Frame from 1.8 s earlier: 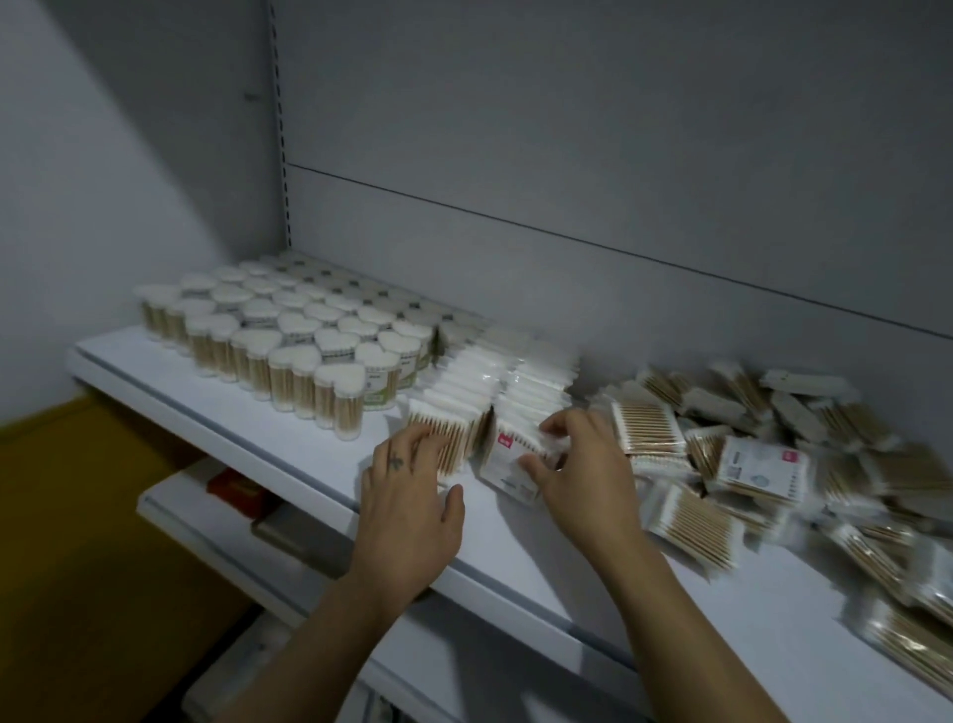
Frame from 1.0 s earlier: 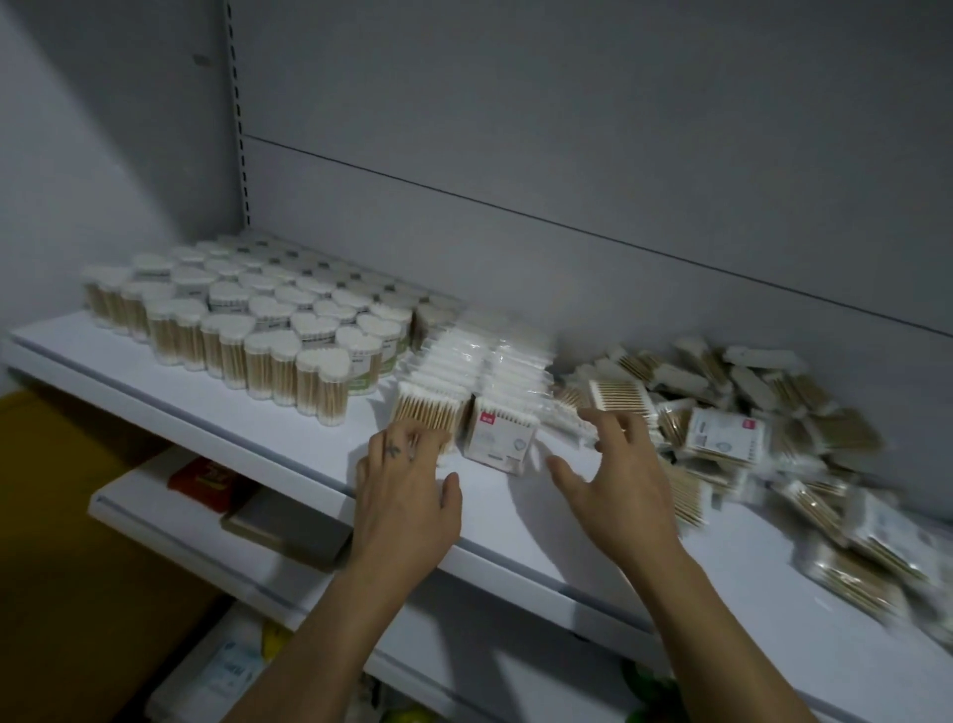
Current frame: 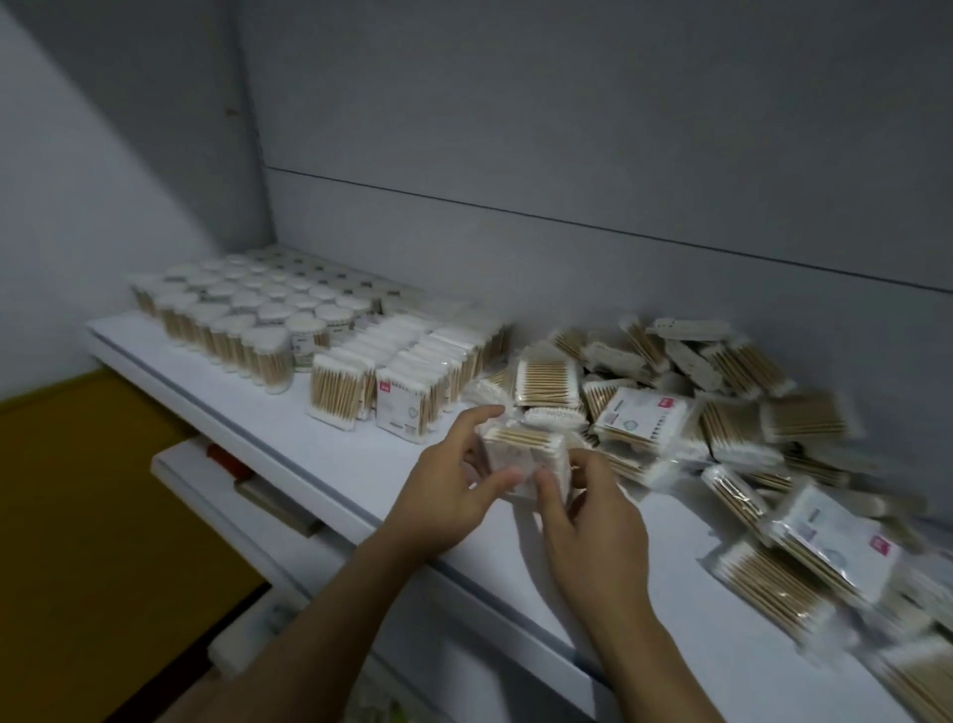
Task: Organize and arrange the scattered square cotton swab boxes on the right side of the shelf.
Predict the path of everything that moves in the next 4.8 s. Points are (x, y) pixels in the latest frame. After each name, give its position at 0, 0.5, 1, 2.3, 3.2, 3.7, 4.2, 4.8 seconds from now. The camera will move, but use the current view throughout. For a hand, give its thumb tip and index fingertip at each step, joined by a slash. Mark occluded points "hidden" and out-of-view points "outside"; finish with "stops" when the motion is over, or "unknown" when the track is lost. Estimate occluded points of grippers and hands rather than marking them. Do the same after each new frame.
clear square cotton swab pack: (529, 455) (474, 430) (377, 402) (386, 414) stops
cotton swab pack with red logo: hidden hidden hidden hidden (571, 350) (545, 293) (550, 296) (541, 322)
clear square cotton swab pack: (546, 383) (546, 383) (546, 383) (542, 377) (562, 445) stops
left hand: (521, 469)/(505, 406) (463, 443)/(468, 439) (340, 400)/(336, 374) (535, 330)/(561, 306) (566, 363)/(592, 349) (569, 276)/(555, 275) (535, 297)/(547, 282) (551, 312)/(560, 300)
right hand: (543, 468)/(553, 460) (474, 506)/(471, 474) (396, 411)/(405, 390) (521, 361)/(556, 337) (568, 370)/(585, 363) (555, 321)/(587, 296) (554, 315)/(566, 300) (512, 358)/(542, 348)

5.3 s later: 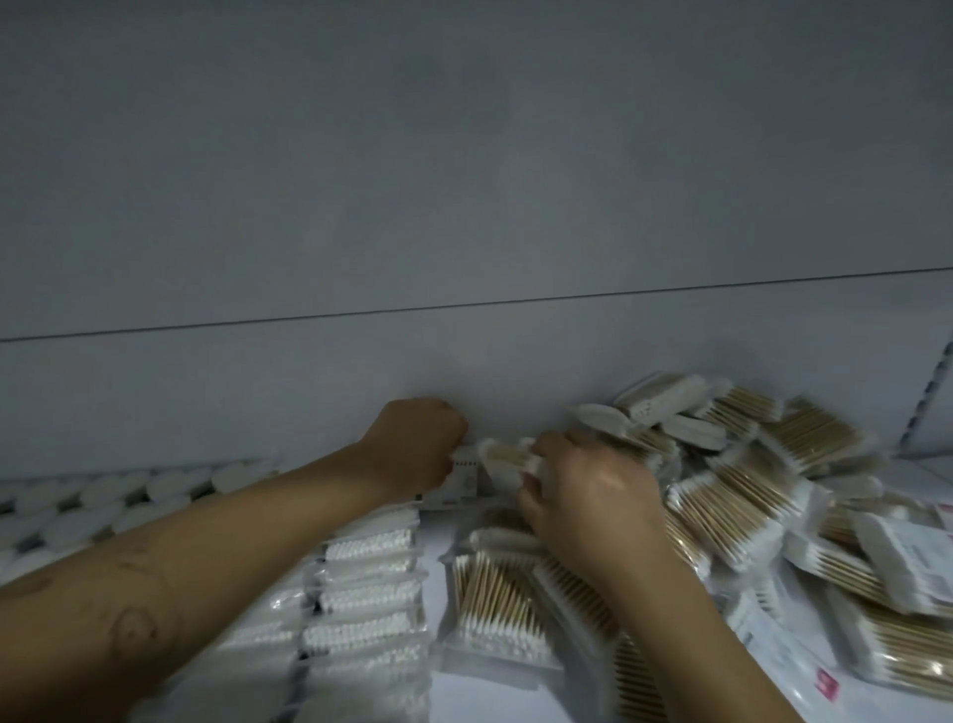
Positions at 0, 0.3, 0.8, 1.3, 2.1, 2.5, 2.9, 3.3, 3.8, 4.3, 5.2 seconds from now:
cotton swab pack with red logo: (509, 465) (530, 457) (548, 448) (482, 469) (474, 495) (473, 483) (471, 511) (471, 511) hidden hidden hidden
cotton swab pack with red logo: (503, 534) (503, 534) (503, 534) (500, 536) (493, 540) (497, 514) (527, 478) (516, 485) (481, 488) (472, 506) (463, 525)
cotton swab pack with red logo: hidden hidden hidden hidden (596, 503) (596, 503) (596, 503) (596, 503) (560, 511) (525, 505) (524, 485)
left hand: (445, 452)/(443, 442) (434, 451)/(440, 440) (482, 462)/(491, 371) (459, 441)/(472, 413) (429, 458)/(435, 454) (449, 463)/(434, 449) (456, 451)/(440, 441) (515, 446)/(497, 374) (474, 453)/(464, 435) (450, 477)/(444, 456) (436, 452)/(434, 384)
right hand: (516, 483)/(539, 464) (544, 463)/(566, 471) (555, 420)/(551, 384) (492, 502)/(501, 485) (471, 556)/(483, 520) (501, 503)/(492, 472) (515, 436)/(503, 405) (495, 425)/(501, 396) (524, 437)/(507, 420) (513, 473)/(506, 454) (523, 443)/(515, 437)

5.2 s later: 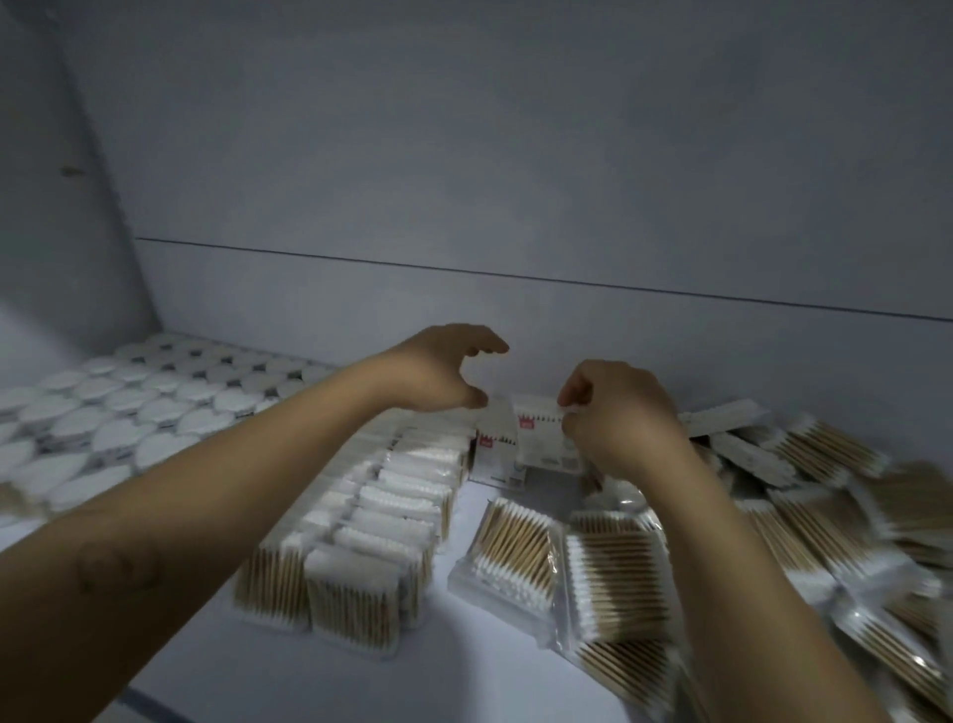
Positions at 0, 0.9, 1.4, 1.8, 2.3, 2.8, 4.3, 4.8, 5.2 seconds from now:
cotton swab pack with red logo: (548, 435) (499, 470) (498, 470) (500, 480) (498, 485) (498, 485) hidden hidden hidden
clear square cotton swab pack: (514, 555) (507, 559) (512, 563) (500, 569) (540, 437) (527, 443) (491, 511) hidden hidden
cotton swab pack with red logo: hidden hidden hidden hidden (509, 577) (509, 577) (557, 472) (508, 495) (498, 507)
left hand: (493, 396)/(509, 343) (504, 444)/(503, 432) (489, 452)/(510, 424) (497, 472)/(508, 447) (528, 440)/(532, 394) (517, 431)/(515, 404) (570, 447)/(593, 392) (508, 472)/(510, 440) (500, 483)/(470, 452)
right hand: (569, 410)/(561, 402) (509, 591)/(511, 509) (485, 549)/(516, 495) (509, 611)/(496, 509) (502, 406)/(508, 430) (536, 437)/(542, 425) (579, 457)/(589, 453) (599, 479)/(602, 452) (609, 490)/(604, 468)

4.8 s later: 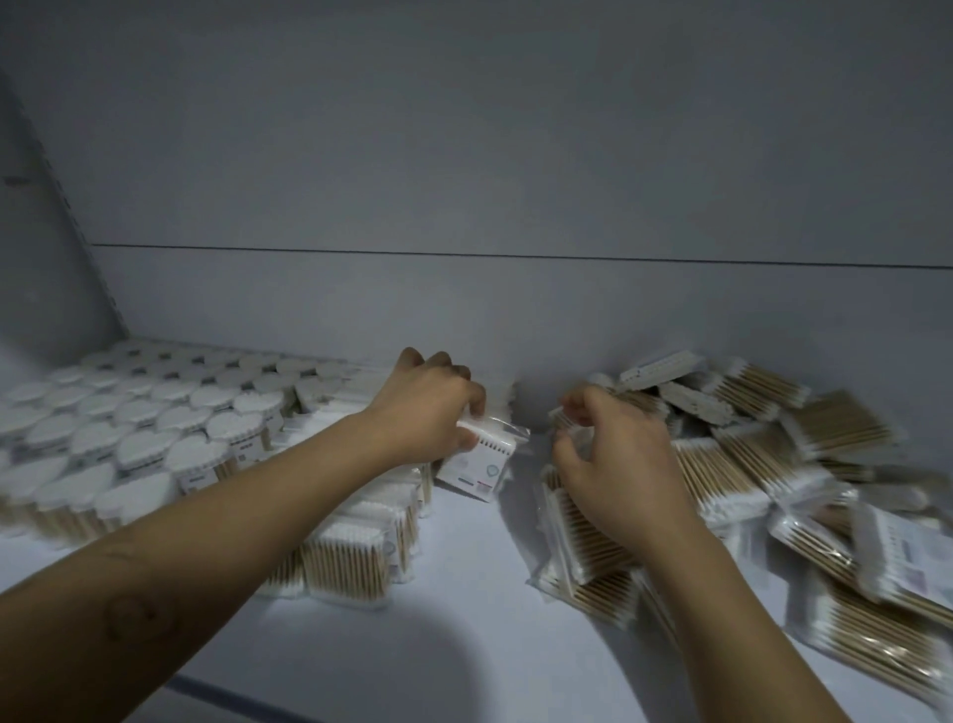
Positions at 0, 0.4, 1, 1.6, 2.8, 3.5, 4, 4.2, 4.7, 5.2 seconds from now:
cotton swab pack with red logo: (481, 455) (473, 466) (454, 469) (430, 473) hidden hidden hidden hidden hidden hidden
clear square cotton swab pack: (588, 534) (588, 534) (592, 539) (520, 503) (459, 468) (459, 468) (459, 468) (459, 468) hidden hidden
cotton swab pack with red logo: (596, 593) (596, 593) (596, 593) (596, 593) (596, 593) (541, 504) (491, 503) (520, 488) (442, 493) (455, 494)
cotton swab pack with red logo: hidden (683, 615) (683, 615) (683, 615) (683, 615) (683, 615) (683, 615) (683, 615) (659, 613) (635, 611)
left hand: (480, 435)/(481, 407) (474, 446)/(443, 421) (550, 446)/(527, 404) (543, 574)/(516, 475) (524, 575)/(504, 539) (514, 557)/(496, 514) (497, 551)/(489, 517) (517, 569)/(504, 578) (498, 571)/(493, 554) (513, 568)/(508, 520)
right hand: (560, 429)/(562, 405) (569, 437)/(565, 419) (577, 483)/(585, 447) (546, 497)/(536, 482) (539, 514)/(530, 462) (563, 482)/(536, 455) (504, 549)/(495, 463) (538, 486)/(563, 423) (450, 474)/(453, 453) (622, 592)/(615, 547)

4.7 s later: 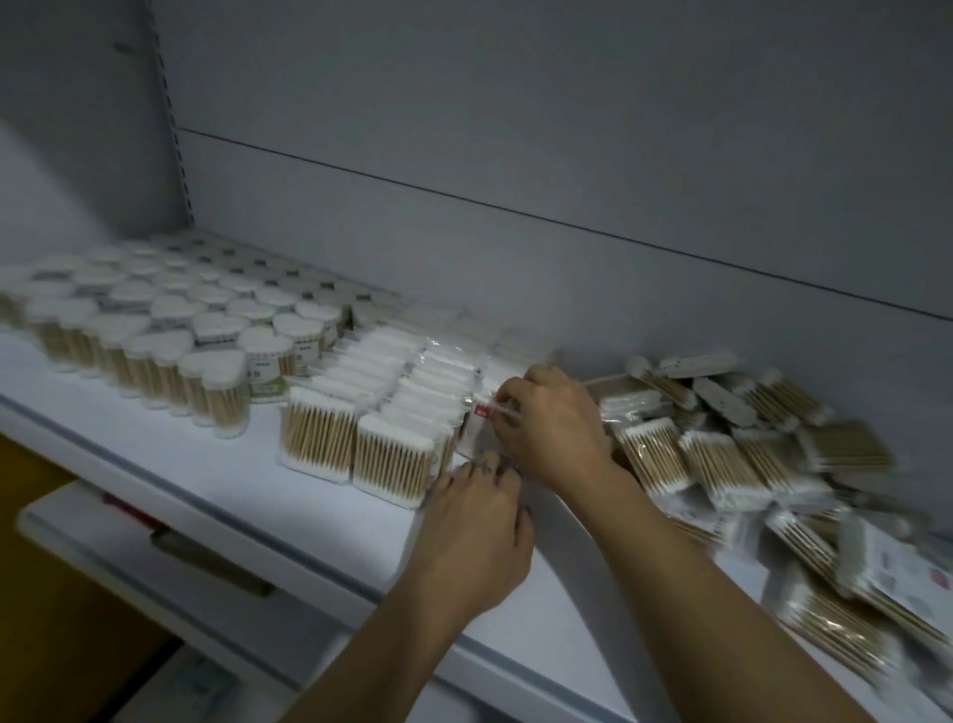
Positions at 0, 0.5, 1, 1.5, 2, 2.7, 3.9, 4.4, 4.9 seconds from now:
cotton swab pack with red logo: (660, 563) (640, 557) (620, 550) (542, 482) (501, 437) (484, 444) hidden hidden hidden
cotton swab pack with red logo: hidden (618, 476) (618, 476) hidden hidden (610, 484) (476, 451) stops
cotton swab pack with red logo: (655, 455) (655, 455) (655, 455) (655, 455) (655, 455) (655, 455) (655, 455) (638, 453) (598, 490)
left hand: (524, 499)/(518, 487) (537, 500)/(538, 461) (592, 567)/(597, 487) (556, 526)/(514, 432) (526, 517)/(512, 457) (541, 520)/(536, 470) (504, 526)/(497, 509) (513, 523)/(500, 461) (561, 529)/(543, 468)
right hand: (493, 411)/(497, 395) (633, 536)/(632, 501) (620, 583)/(622, 528) (562, 488)/(580, 418) (510, 423)/(520, 396) (596, 489)/(602, 470) (486, 451)/(503, 428) (620, 458)/(651, 426) (623, 488)/(611, 435)

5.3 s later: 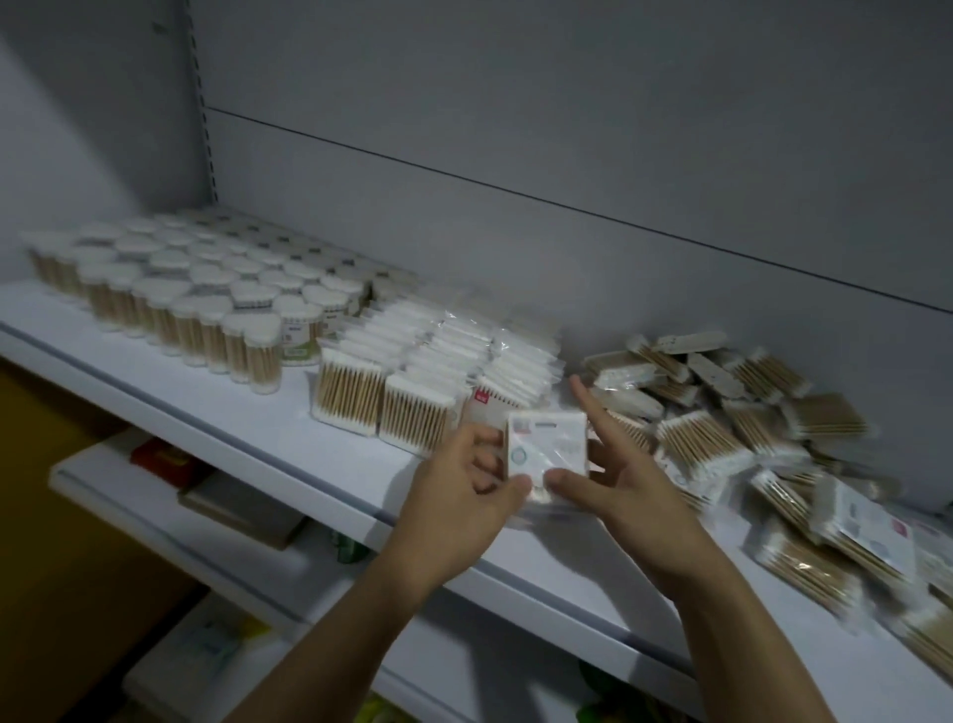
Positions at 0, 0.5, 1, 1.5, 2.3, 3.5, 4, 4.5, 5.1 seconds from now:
cotton swab pack with red logo: (546, 452) (527, 434) (493, 417) (504, 421) (504, 421) hidden hidden hidden hidden
clear square cotton swab pack: (628, 434) (628, 434) (628, 434) (626, 424) (686, 433) (478, 441) (491, 458) (491, 458) hidden
clear square cotton swab pack: hidden hidden hidden hidden hidden (624, 390) (624, 390) (624, 390) (666, 391)
left hand: (529, 474)/(511, 433) (506, 441)/(487, 444) (497, 468)/(505, 442) (543, 445)/(538, 434) (640, 447)/(628, 366) (419, 430)/(418, 409) (505, 390)/(502, 375) (626, 394)/(616, 339) (678, 405)/(685, 377)
right hand: (544, 478)/(565, 378) (550, 457)/(575, 411) (502, 390)/(507, 388) (594, 417)/(601, 390) (678, 408)/(674, 419) (494, 436)/(499, 421) (553, 413)/(571, 381) (642, 437)/(667, 403) (697, 400)/(738, 369)

